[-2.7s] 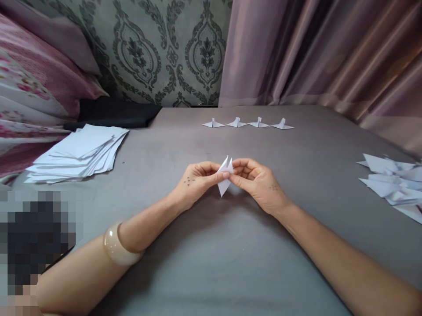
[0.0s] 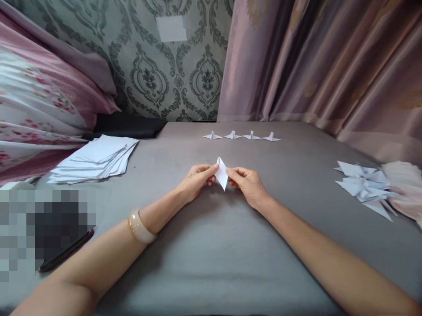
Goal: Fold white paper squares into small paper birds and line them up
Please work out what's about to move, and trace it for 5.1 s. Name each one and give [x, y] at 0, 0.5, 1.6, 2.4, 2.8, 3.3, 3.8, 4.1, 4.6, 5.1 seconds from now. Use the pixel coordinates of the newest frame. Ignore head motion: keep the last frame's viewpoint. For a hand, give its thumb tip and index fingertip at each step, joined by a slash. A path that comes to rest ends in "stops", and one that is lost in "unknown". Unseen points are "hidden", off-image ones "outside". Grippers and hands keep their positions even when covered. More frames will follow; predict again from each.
left hand: [221, 165]/[219, 176] [222, 170]/[220, 174] [211, 179]/[219, 178] [215, 177]/[215, 182] [215, 177]/[214, 181] [215, 178]/[214, 181] [214, 179]/[214, 177] [211, 183]/[218, 186] [209, 189]/[213, 191] [210, 185]/[212, 191]
right hand: [226, 169]/[226, 176] [226, 169]/[226, 175] [229, 184]/[222, 180] [226, 178]/[226, 183] [227, 178]/[227, 183] [226, 179]/[227, 184] [226, 179]/[228, 182] [227, 181]/[221, 181] [232, 185]/[224, 185] [235, 186]/[227, 187]

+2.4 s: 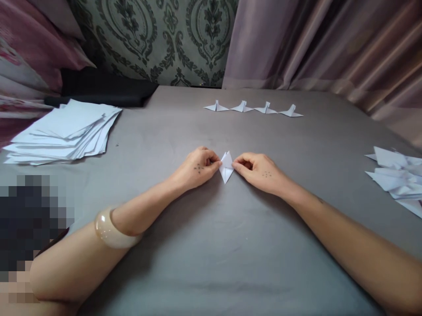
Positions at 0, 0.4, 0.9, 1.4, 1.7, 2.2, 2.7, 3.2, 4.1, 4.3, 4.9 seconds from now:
folded white paper bird: [226, 167] [227, 166] [226, 167] [226, 167] [226, 167] [226, 167] [226, 167] [229, 167] [223, 153] [232, 155] [232, 172]
left hand: [220, 163]/[220, 168] [220, 163]/[218, 167] [220, 164]/[218, 168] [218, 164]/[219, 162] [215, 171]/[222, 174] [212, 177]/[217, 178] [214, 173]/[215, 179] [223, 169]/[229, 170] [218, 147]/[219, 154] [226, 150]/[227, 157] [231, 166]/[229, 166]
right hand: [235, 165]/[233, 170] [235, 164]/[234, 170] [233, 165]/[235, 171] [233, 165]/[235, 169] [235, 168]/[226, 168] [241, 174]/[230, 172] [244, 174]/[234, 174] [246, 172]/[234, 171] [241, 160]/[239, 157] [234, 157]/[231, 158] [235, 166]/[236, 164]

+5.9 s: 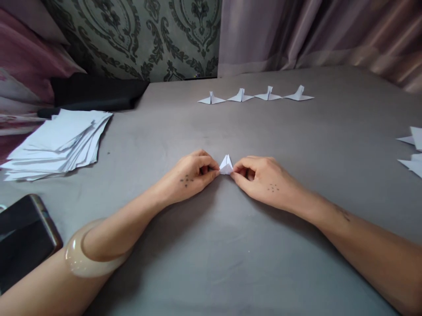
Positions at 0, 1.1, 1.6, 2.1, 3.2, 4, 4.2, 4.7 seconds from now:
folded white paper bird: [226, 166] [226, 166] [227, 166] [226, 166] [228, 165] [226, 132] [229, 149] [221, 162]
left hand: [217, 172]/[220, 175] [218, 172]/[216, 175] [218, 172]/[223, 174] [209, 178]/[220, 179] [223, 174]/[221, 164] [214, 143]/[221, 147] [212, 156]/[224, 153] [217, 161]/[215, 161]
right hand: [236, 174]/[234, 178] [233, 172]/[237, 177] [236, 173]/[230, 174] [243, 181]/[231, 178] [246, 171]/[236, 170] [230, 139]/[230, 129] [229, 150]/[230, 150] [226, 161]/[223, 161]

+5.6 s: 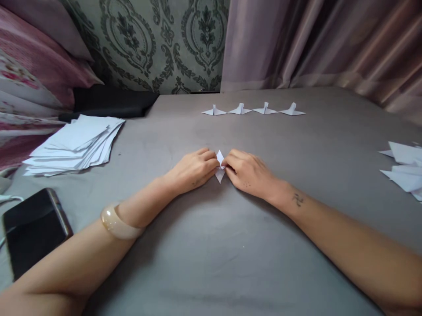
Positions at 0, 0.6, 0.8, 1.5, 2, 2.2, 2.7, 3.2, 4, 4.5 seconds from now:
left hand: [217, 168]/[217, 171] [218, 164]/[212, 168] [217, 165]/[212, 168] [203, 156]/[207, 152] [212, 163]/[217, 156] [219, 164]/[219, 160] [221, 162]/[220, 164] stops
right hand: [229, 166]/[225, 169] [224, 165]/[226, 167] [225, 165]/[226, 168] [238, 162]/[230, 159] [234, 166]/[229, 160] [233, 164]/[229, 161] [229, 165]/[226, 163] [220, 155]/[223, 163] [221, 156]/[225, 163] [221, 159]/[226, 164]

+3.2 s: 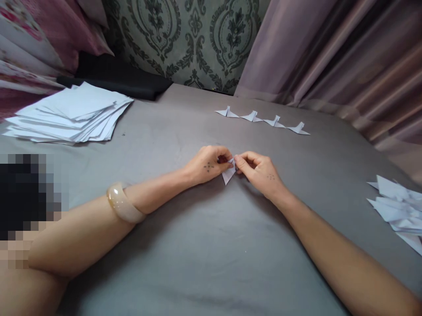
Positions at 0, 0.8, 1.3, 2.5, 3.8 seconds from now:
right hand: [234, 157]/[233, 166] [234, 158]/[235, 166] [234, 161]/[237, 167] [235, 166]/[246, 169] [240, 165]/[237, 167]

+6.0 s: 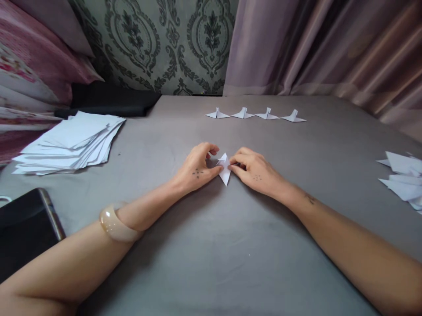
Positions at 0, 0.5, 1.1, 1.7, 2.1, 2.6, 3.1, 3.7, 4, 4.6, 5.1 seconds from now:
left hand: [219, 167]/[219, 155] [223, 166]/[221, 169] [221, 166]/[221, 168] [221, 166]/[223, 167] [222, 166]/[226, 167] [224, 166]/[228, 167] [222, 166]/[226, 167] [225, 166]/[227, 167] [226, 165]/[227, 168] [225, 165]/[226, 166] [225, 163]/[225, 165]

